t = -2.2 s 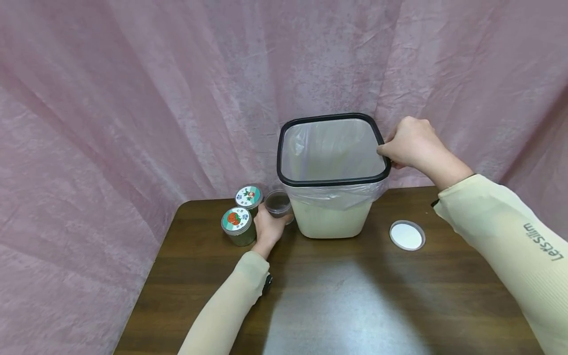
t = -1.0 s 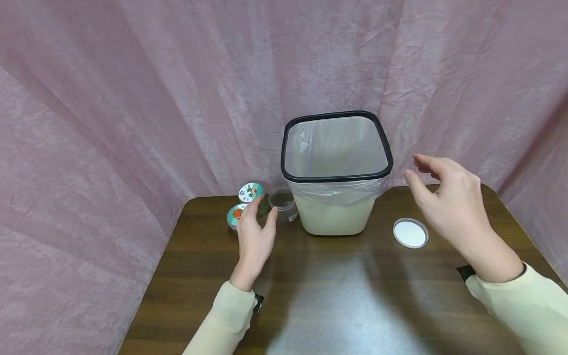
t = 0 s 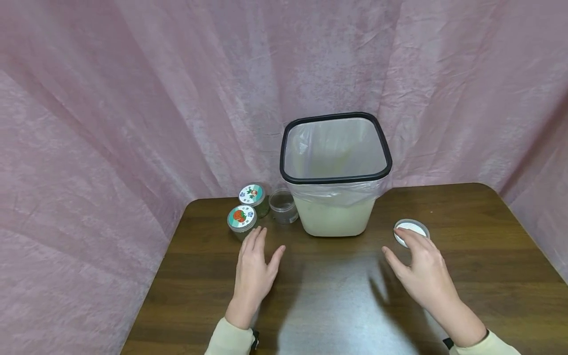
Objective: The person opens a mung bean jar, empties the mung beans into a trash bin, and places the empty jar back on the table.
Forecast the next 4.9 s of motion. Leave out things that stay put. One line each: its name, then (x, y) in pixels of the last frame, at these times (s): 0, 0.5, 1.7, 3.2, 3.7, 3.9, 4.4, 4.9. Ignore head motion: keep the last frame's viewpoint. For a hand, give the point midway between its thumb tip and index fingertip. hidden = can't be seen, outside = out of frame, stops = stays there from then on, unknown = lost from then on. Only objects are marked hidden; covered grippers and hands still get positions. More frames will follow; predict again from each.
clear plastic mung bean jar: (245, 226) (245, 226) (250, 230) (331, 246) stops
jar lid with red and teal label: (241, 217) (241, 217) (247, 220) (344, 239) (348, 237) stops
left hand: (271, 237) (235, 218) (244, 229) (331, 244) stops
right hand: (385, 238) (379, 239) (371, 240) (335, 239) stops

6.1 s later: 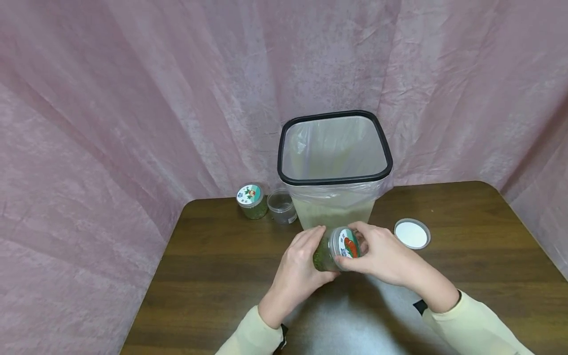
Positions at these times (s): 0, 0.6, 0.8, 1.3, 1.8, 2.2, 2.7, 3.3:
clear plastic mung bean jar: (332, 250) (333, 253) (331, 253) (311, 244) (307, 244) (307, 244) (299, 242) (290, 238)
jar lid with red and teal label: (347, 246) (349, 248) (352, 249) (375, 236) (373, 251) (381, 249) stops
left hand: (328, 249) (330, 251) (328, 252) (309, 243) (303, 243) (303, 243) unknown
right hand: (337, 243) (336, 248) (339, 248) (365, 234) (366, 245) (376, 246) (382, 257) (384, 250)

